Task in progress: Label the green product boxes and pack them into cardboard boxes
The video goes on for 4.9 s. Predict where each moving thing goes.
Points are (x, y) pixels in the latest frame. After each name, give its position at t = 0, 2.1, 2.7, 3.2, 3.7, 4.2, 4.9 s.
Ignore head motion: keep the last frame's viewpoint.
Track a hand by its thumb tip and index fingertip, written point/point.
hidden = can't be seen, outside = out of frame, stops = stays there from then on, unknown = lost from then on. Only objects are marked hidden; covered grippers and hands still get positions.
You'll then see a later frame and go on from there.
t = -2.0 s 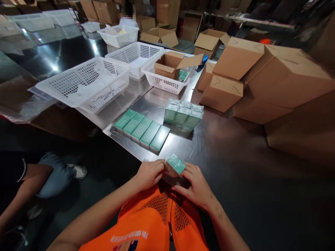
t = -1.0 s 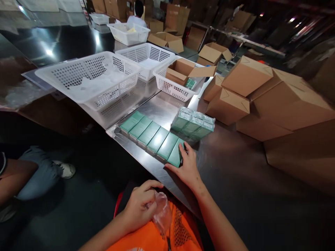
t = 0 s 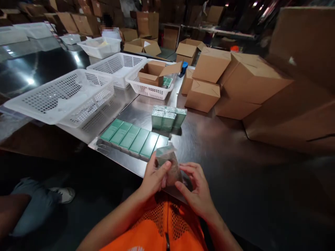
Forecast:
green product box: (169, 165) hidden hidden (180, 166) (179, 168) (190, 171) (175, 156)
crumpled clear plastic wrap: hidden hidden hidden hidden (163, 167) (151, 169) (132, 194)

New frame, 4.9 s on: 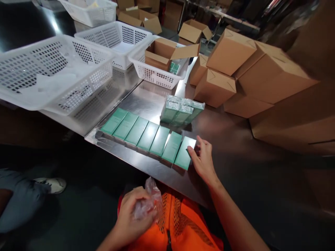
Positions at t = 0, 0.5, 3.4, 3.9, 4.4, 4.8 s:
green product box: hidden hidden hidden hidden (222, 198) (232, 206)
crumpled clear plastic wrap: (148, 200) (162, 211) hidden hidden (208, 215) (223, 216)
left hand: (153, 204)/(149, 203) (163, 200)/(172, 200) unknown
right hand: (191, 145)/(198, 135) (171, 164)/(174, 145) unknown

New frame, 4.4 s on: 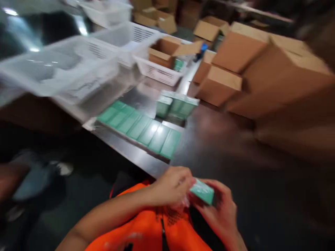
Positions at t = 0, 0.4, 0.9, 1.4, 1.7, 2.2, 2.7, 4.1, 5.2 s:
green product box: (201, 192) (210, 201) (209, 197) (229, 172) (188, 152) (186, 150) stops
green product box: (189, 107) (189, 107) (189, 107) (189, 107) (189, 107) (189, 107) (189, 107) (205, 194) (219, 203)
crumpled clear plastic wrap: (181, 203) (195, 206) (194, 190) (193, 196) (161, 218) (151, 211) (146, 200) (187, 171) (211, 179)
left hand: (198, 179)/(190, 189) (208, 181)/(196, 192) (198, 175)/(191, 185) (180, 192)/(177, 203) (157, 225)/(144, 221) (151, 215)/(144, 223) (155, 197)/(163, 188) (202, 205)/(196, 209) (221, 215)/(227, 229)
right hand: (192, 196)/(202, 181) (202, 210)/(216, 195) (210, 223)/(230, 183) (266, 165)/(244, 155) (199, 140)/(198, 135) (171, 163)/(184, 138) (186, 109)/(191, 89) (219, 217)/(218, 209) (244, 230)/(240, 203)

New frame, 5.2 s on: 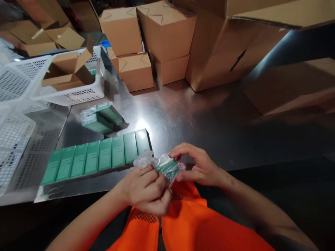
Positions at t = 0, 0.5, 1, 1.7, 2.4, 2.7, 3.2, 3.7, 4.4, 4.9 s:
green product box: (169, 169) (172, 166) (170, 163) (172, 158) (173, 158) (175, 161) (173, 164) (169, 162) (168, 139) (155, 141)
crumpled clear plastic wrap: (143, 161) (141, 158) (133, 164) (134, 167) (162, 166) (163, 167) (165, 171) hidden hidden (95, 215)
left hand: (162, 181)/(167, 189) (165, 174)/(163, 180) (165, 172)/(165, 173) (159, 174)/(170, 175) (170, 167)/(165, 156) (173, 165)/(170, 151) (172, 170)/(172, 149) (173, 166)/(169, 153) (152, 195)/(154, 203) (135, 213)/(136, 200)
right hand: (175, 179)/(172, 160) (180, 149)/(179, 150) (183, 156)/(176, 156) (192, 168)/(176, 154) (185, 171)/(180, 167) (180, 169)/(183, 159) (180, 178)/(180, 155) (183, 161)/(177, 156) (168, 123)/(163, 121) (147, 128)/(149, 119)

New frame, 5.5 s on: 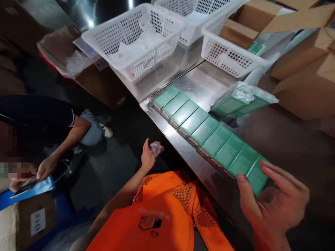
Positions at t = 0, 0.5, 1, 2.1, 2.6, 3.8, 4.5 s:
green product box: (230, 104) (230, 104) (230, 104) (231, 111) (263, 129) (284, 197) (260, 187)
crumpled clear plastic wrap: (156, 149) (181, 186) (216, 175) (165, 168) (211, 177) (269, 237) (226, 215)
left hand: (155, 151)/(154, 144) (190, 187)/(188, 185) (211, 183)/(222, 175) (165, 148)/(164, 162) (261, 159)/(240, 151) (309, 231)/(282, 204) (242, 222)/(222, 218)

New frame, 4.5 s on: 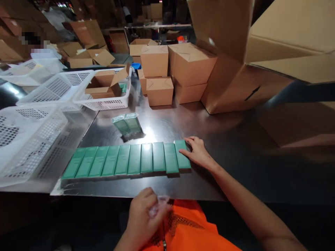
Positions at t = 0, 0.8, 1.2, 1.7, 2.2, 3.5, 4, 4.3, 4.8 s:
green product box: (171, 158) (168, 155) (165, 163) (172, 170) (172, 170) hidden hidden hidden hidden
green product box: (183, 155) (180, 154) (179, 161) (188, 162) stops
green product box: (133, 123) (133, 123) (133, 123) (133, 123) (139, 132) (169, 179) (179, 175) (190, 170) (185, 171)
crumpled clear plastic wrap: (160, 206) (55, 192) (66, 183) (63, 186) hidden hidden hidden hidden (152, 175)
left hand: (165, 200)/(158, 213) (55, 178)/(55, 173) (69, 166)/(71, 162) (64, 169)/(70, 161) unknown
right hand: (179, 149)/(182, 137) (171, 169)/(166, 152) (168, 178)/(164, 158) (146, 134)/(142, 116) (138, 134)/(146, 131) (180, 213)/(188, 178) (205, 199)/(197, 171) (224, 179)/(211, 162) (195, 175)/(190, 162)

